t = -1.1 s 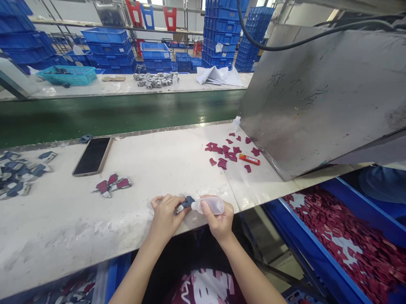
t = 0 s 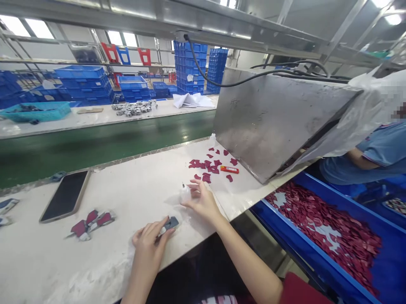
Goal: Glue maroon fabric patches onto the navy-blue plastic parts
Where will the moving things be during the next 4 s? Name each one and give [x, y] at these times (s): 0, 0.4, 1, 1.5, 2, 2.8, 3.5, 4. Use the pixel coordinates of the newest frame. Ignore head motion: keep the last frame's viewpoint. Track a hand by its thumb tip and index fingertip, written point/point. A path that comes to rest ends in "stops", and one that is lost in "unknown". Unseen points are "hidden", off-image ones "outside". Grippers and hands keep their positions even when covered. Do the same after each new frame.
navy-blue and grey plastic part: [170, 225] [167, 231] [185, 224] [186, 229] [187, 230] [188, 229] [189, 232] [189, 232]
maroon fabric patch: [207, 177] [206, 177] [197, 220] [188, 233] [189, 233] [191, 233] [193, 233] [191, 237]
left hand: [171, 230]/[169, 220] [168, 236]/[162, 232] [187, 230]/[179, 219] [189, 236]/[180, 223] [189, 239]/[180, 225] [190, 235]/[185, 225] [192, 239]/[186, 228] [192, 241]/[185, 229]
right hand: [182, 203]/[191, 183] [205, 180]/[203, 178] [198, 218]/[200, 217] [190, 227]/[192, 227] [191, 226]/[193, 226] [193, 228]/[194, 218] [196, 226]/[187, 224] [194, 231]/[186, 225]

